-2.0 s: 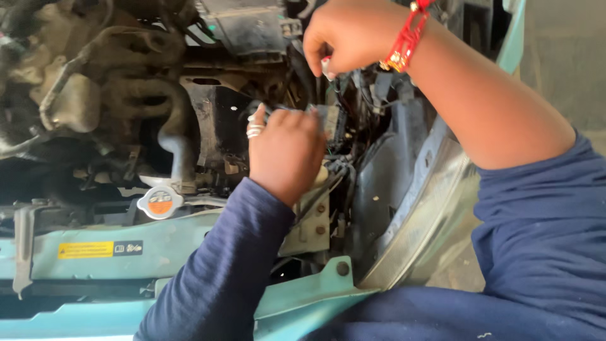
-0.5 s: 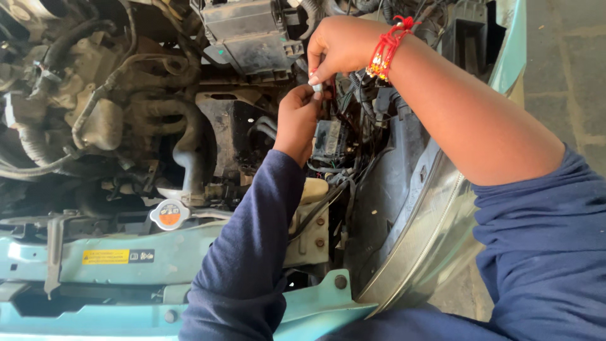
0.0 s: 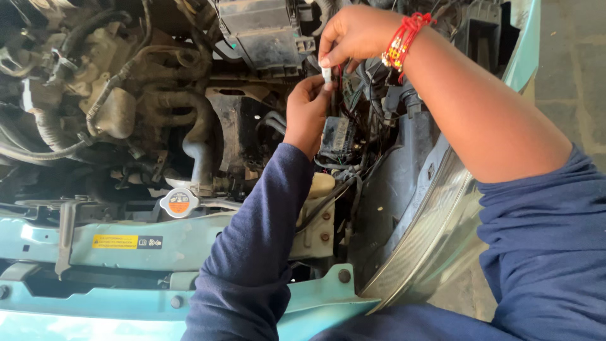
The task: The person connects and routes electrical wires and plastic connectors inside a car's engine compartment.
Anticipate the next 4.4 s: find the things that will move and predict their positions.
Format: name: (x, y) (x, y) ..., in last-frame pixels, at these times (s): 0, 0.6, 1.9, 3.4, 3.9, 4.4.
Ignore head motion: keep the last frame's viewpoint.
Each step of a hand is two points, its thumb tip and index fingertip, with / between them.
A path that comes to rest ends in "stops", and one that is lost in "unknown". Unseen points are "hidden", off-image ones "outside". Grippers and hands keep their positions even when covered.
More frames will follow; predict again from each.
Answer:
white plastic connector with red wire: (326, 72) (329, 74) (334, 56) (347, 74) (345, 72) (344, 78)
small grey mating wire connector: (328, 83) (327, 83) (328, 74) (344, 87) (341, 84) (339, 89)
left hand: (329, 84)/(329, 77) (327, 82)/(334, 79) (326, 81)/(333, 76) (346, 93)/(340, 85) (344, 91)/(342, 82) (338, 92)/(342, 81)
right hand: (323, 63)/(323, 63) (326, 66)/(327, 65) (334, 63)/(333, 68) (346, 66)/(341, 56) (346, 60)/(341, 50) (348, 76)/(337, 71)

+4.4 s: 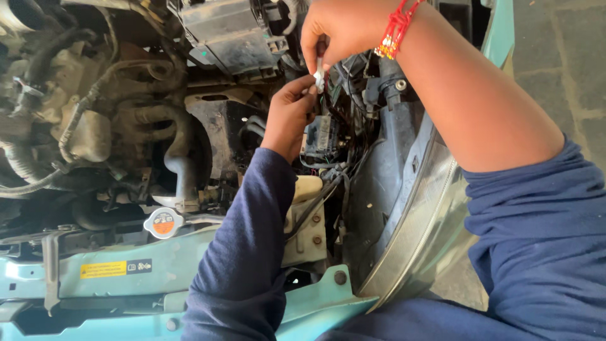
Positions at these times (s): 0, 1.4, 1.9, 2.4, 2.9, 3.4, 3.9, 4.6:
white plastic connector with red wire: (320, 76) (307, 70) (306, 72) (310, 79) (308, 79) (308, 80) (305, 73) (307, 74)
small grey mating wire connector: (318, 87) (310, 82) (307, 81) hidden hidden hidden (311, 83) (310, 83)
left hand: (318, 90)/(321, 78) (313, 89)/(309, 75) (304, 80)/(309, 76) (304, 75)/(313, 83) (298, 77)/(306, 81) (299, 78)/(306, 82) (299, 76)/(310, 80) (308, 78)/(311, 78)
right hand: (324, 73)/(312, 69) (317, 78)/(300, 58) (312, 78)/(299, 60) (321, 84)/(307, 77) (320, 77)/(309, 74) (320, 78)/(308, 76) (322, 83)/(293, 63) (305, 63)/(305, 60)

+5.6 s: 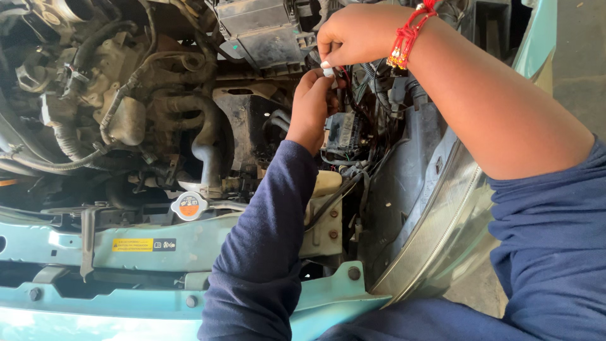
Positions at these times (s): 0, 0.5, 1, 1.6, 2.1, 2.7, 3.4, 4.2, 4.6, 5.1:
white plastic connector with red wire: (329, 71) (328, 73) (329, 68) (329, 61) (330, 63) (330, 62) (330, 61) (340, 63) (338, 63) (342, 58)
small grey mating wire connector: (332, 81) (332, 83) (331, 78) (331, 74) (332, 73) (332, 72) (331, 72) (339, 73) (339, 74) (342, 69)
left hand: (330, 77)/(336, 73) (329, 78)/(334, 68) (328, 74)/(335, 71) (324, 70)/(335, 69) (327, 75)/(337, 69) (329, 71)/(339, 68) (335, 75)/(337, 67) (337, 75)/(345, 71) (334, 73)/(345, 70) (341, 71)/(347, 69)
right hand: (328, 65)/(333, 56) (327, 69)/(333, 58) (326, 61)/(334, 52) (324, 51)/(329, 46) (326, 56)/(333, 46) (326, 55)/(331, 45) (334, 66)/(334, 56) (344, 63)/(340, 60) (341, 66)/(339, 60) (346, 61)/(345, 56)

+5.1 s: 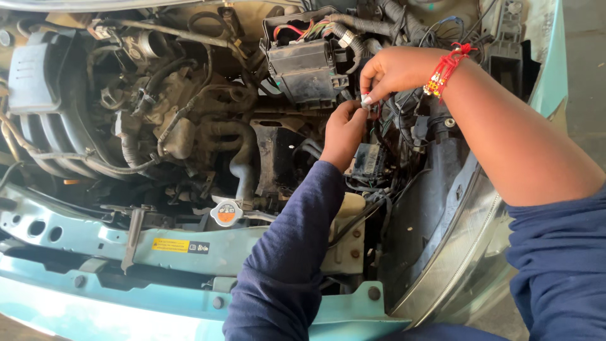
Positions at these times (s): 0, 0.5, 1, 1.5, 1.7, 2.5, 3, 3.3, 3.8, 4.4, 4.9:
white plastic connector with red wire: (365, 99) (365, 100) (350, 98) (358, 99) (355, 99) (356, 94) (356, 95) (362, 93) (369, 99) stops
left hand: (364, 110)/(369, 109) (369, 111)/(366, 104) (355, 100)/(361, 100) (360, 106)/(365, 107) (356, 103)/(363, 103) (361, 101)/(367, 99) (362, 100)/(366, 99) (366, 110)/(371, 106) (370, 109)/(372, 105) (373, 114)/(368, 107) (372, 116)/(368, 111)
right hand: (369, 102)/(368, 98) (351, 96)/(369, 100) (363, 114)/(360, 101) (371, 111)/(364, 100) (367, 111)/(363, 102) (367, 109)/(361, 97) (365, 107)/(343, 93) (363, 99)/(353, 89) (367, 95)/(366, 90) (371, 104)/(367, 96) (374, 106)/(373, 99)

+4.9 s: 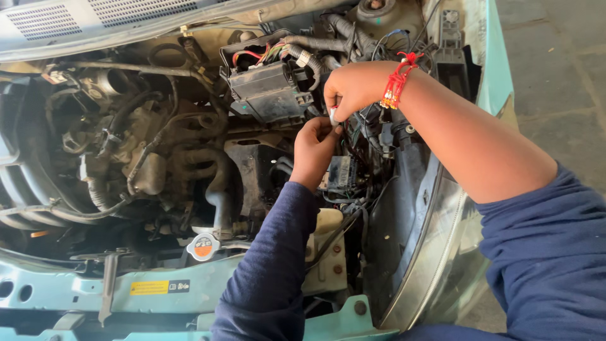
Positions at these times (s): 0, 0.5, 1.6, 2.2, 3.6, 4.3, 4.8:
white plastic connector with red wire: (334, 116) (330, 117) (331, 124) (327, 118) (339, 113) (334, 117) (322, 121)
small grey mating wire connector: (336, 125) (333, 128) (331, 130) (327, 126) (323, 132) (328, 128) (313, 130)
left hand: (340, 129)/(336, 124) (338, 129)/(334, 125) (334, 126)/(334, 122) (326, 126)/(327, 123) (326, 134)/(329, 126) (327, 133)/(328, 120) (315, 130)/(322, 125)
right hand: (338, 120)/(338, 113) (337, 121)/(336, 112) (333, 121)/(338, 113) (319, 113)/(331, 111) (348, 116)/(335, 114) (343, 120)/(328, 117) (328, 123)/(321, 116)

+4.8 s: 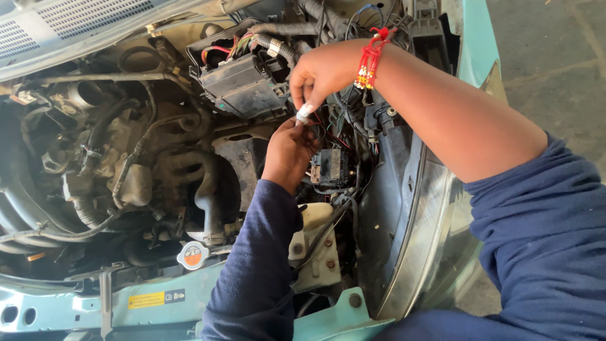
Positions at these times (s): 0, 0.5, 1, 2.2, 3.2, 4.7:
white plastic connector with red wire: (304, 113) (297, 110) (295, 103) (306, 106) (308, 105) (313, 107)
small grey mating wire connector: (299, 122) (303, 119) (296, 114) (304, 131) (313, 116) (313, 117)
left hand: (301, 122)/(308, 116) (299, 120)/(308, 115) (294, 111)/(303, 109) (304, 130)/(308, 134) (309, 115)/(309, 117) (316, 121)/(314, 114)
right hand: (310, 115)/(303, 108) (291, 104)/(295, 104) (288, 96)/(297, 97) (298, 99)/(308, 101) (303, 95)/(309, 98) (318, 106)/(306, 104)

